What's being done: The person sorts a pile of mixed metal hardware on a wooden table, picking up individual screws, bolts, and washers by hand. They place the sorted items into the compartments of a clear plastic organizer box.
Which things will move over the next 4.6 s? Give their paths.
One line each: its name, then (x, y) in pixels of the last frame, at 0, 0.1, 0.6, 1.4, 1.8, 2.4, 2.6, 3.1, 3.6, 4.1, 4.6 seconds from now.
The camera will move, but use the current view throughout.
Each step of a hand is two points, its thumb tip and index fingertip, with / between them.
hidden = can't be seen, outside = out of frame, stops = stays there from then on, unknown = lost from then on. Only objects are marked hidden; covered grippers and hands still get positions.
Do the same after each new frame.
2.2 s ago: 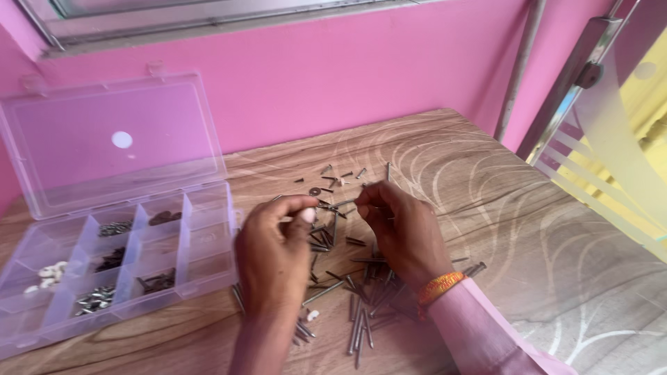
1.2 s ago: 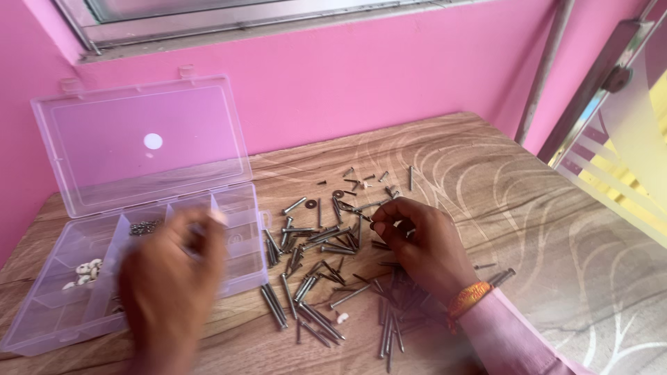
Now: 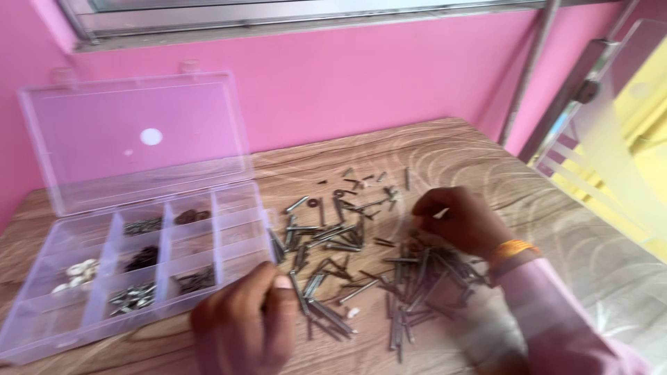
left hand: (279, 275)/(282, 296) (283, 279)/(282, 296) (397, 238)/(401, 219) (371, 234)/(368, 220) (351, 219)/(347, 206) (351, 215)/(346, 201) (351, 215)/(344, 202) (315, 201)/(339, 200) (310, 202)/(340, 201) stops
right hand: (420, 220)/(417, 211) (416, 229)/(413, 223) (410, 227)/(413, 219) (409, 195)/(402, 194) (390, 205)/(385, 197) (390, 205)/(382, 197) (389, 207)/(381, 200) (419, 180)/(384, 191) (423, 179)/(385, 190) stops

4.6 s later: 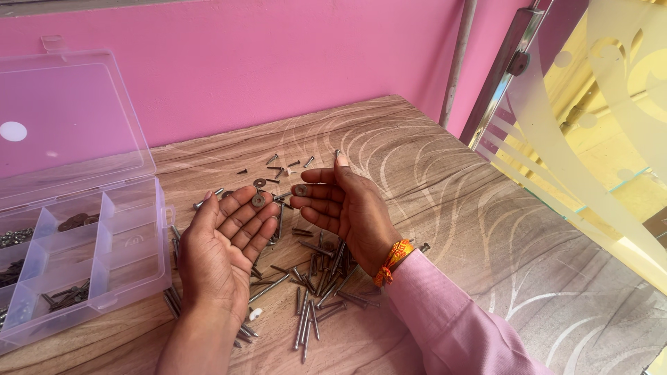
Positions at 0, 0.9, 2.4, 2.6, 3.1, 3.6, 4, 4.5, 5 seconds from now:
rusty metal washer: (227, 195) (227, 195) (227, 195) (227, 195) (227, 195) (227, 195) (239, 196) (256, 197) (277, 199)
left hand: (207, 195)/(252, 193) (260, 204)/(260, 194) (12, 202)/(14, 192) outside (87, 152)/(85, 145) (213, 202)/(218, 186) (226, 199)/(227, 193) (229, 198)/(226, 189) (274, 211)/(271, 199)
right hand: (343, 160)/(306, 176) (306, 196)/(298, 184) (57, 217)/(81, 205) (102, 185)/(103, 177) (318, 234)/(323, 229) (321, 252)/(324, 244) (327, 259)/(326, 253) (325, 197)/(334, 201) (315, 189)/(317, 177)

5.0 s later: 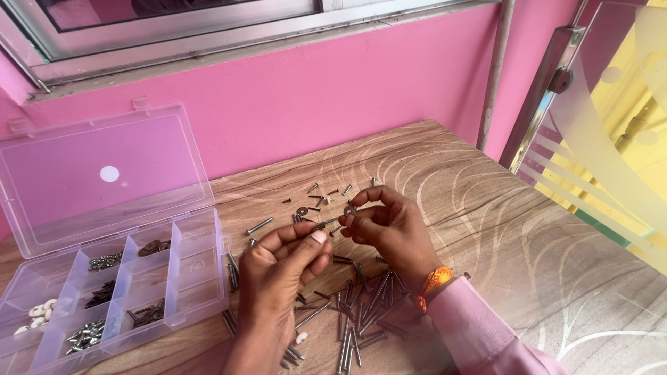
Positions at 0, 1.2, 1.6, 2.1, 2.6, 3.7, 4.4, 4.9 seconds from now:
rusty metal washer: (319, 228) (314, 224) (302, 226) (300, 225) (298, 226) (303, 225) stops
rusty metal washer: (350, 210) (341, 216) (338, 218) (338, 219) (337, 221) (333, 224) stops
left hand: (317, 240)/(313, 229) (310, 232)/(308, 218) (277, 226)/(294, 221) (295, 232)/(293, 219) (265, 228)/(288, 222) (272, 227)/(293, 221) (276, 228)/(295, 221) (277, 229)/(297, 222)
right hand: (353, 218)/(355, 206) (354, 213)/(345, 207) (362, 204)/(343, 205) (348, 218)/(342, 211) (362, 202)/(342, 208) (348, 214)/(338, 212) (343, 219)/(335, 213) (344, 220)/(335, 213)

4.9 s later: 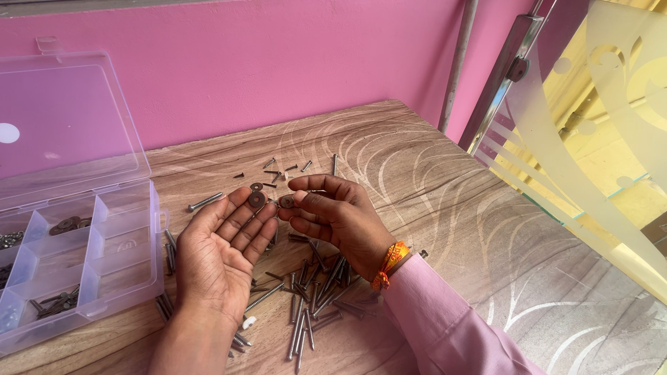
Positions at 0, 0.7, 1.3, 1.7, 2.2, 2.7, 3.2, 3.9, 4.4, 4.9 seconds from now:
left hand: (223, 199)/(248, 193) (261, 210)/(254, 189) (82, 197)/(83, 192) (41, 213)/(38, 204) (35, 204)/(49, 200) (52, 180)/(52, 175) (230, 179)/(251, 169) (249, 183)/(252, 175) (232, 202)/(241, 200) (235, 208)/(238, 198)
right hand: (301, 193)/(293, 185) (296, 205)/(288, 189) (296, 210)/(294, 204) (256, 211)/(260, 208) (43, 201)/(84, 195) (176, 179)/(178, 166) (284, 214)/(263, 193) (281, 204)/(276, 192) (283, 200)/(283, 194) (283, 206)/(288, 201)

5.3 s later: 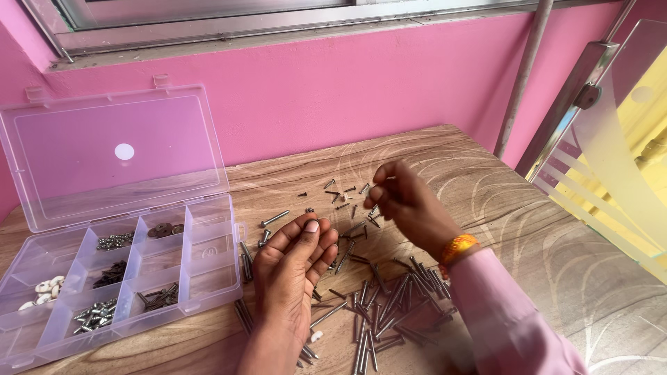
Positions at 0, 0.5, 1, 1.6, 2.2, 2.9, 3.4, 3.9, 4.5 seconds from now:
rusty metal washer: hidden hidden (378, 218) (368, 221) (365, 227) (367, 225) (368, 229) (368, 227) (367, 233)
left hand: (314, 226)/(316, 217) (325, 230)/(324, 217) (311, 220)/(328, 216) (300, 217)/(328, 216) (297, 221)/(324, 218) (302, 225)/(324, 219) (332, 235)/(329, 221) (290, 239)/(291, 233) (159, 209)/(162, 208)
right hand: (369, 192)/(367, 187) (392, 217)/(382, 209) (393, 214)/(378, 206) (405, 204)/(374, 206) (404, 203)/(371, 209) (404, 203)/(370, 209) (378, 230)/(367, 216) (374, 231)/(368, 224) (375, 236)/(370, 231)

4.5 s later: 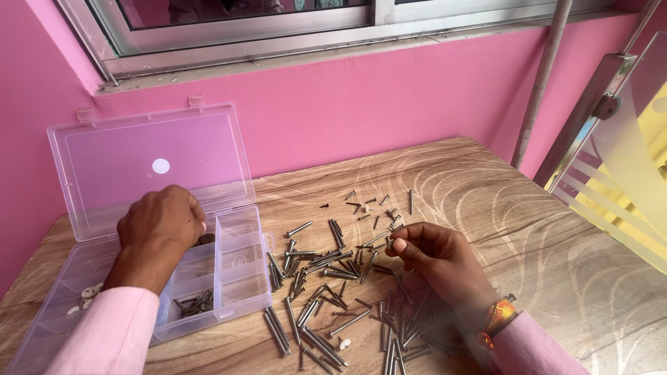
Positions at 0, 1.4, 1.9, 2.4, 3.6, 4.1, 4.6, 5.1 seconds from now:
white cable clip with nail: (344, 344) hidden (364, 324) (359, 319) (345, 234) (344, 231) (340, 235) (340, 236)
white cable clip with nail: (364, 208) (364, 208) (364, 208) hidden (381, 229) stops
left hand: (198, 222)/(201, 220) (326, 338)/(333, 310) (348, 337)/(349, 312) (347, 333)/(349, 307) (323, 228)/(342, 227) (308, 222)/(343, 223) (306, 223)/(342, 228) (334, 231)/(346, 230)
right hand: (399, 245)/(393, 240) (367, 356)/(352, 326) (361, 309)/(358, 329) (375, 199)/(377, 200) (394, 226)/(378, 224) (414, 202)/(378, 216) (416, 203)/(378, 219) (405, 215)/(378, 219)

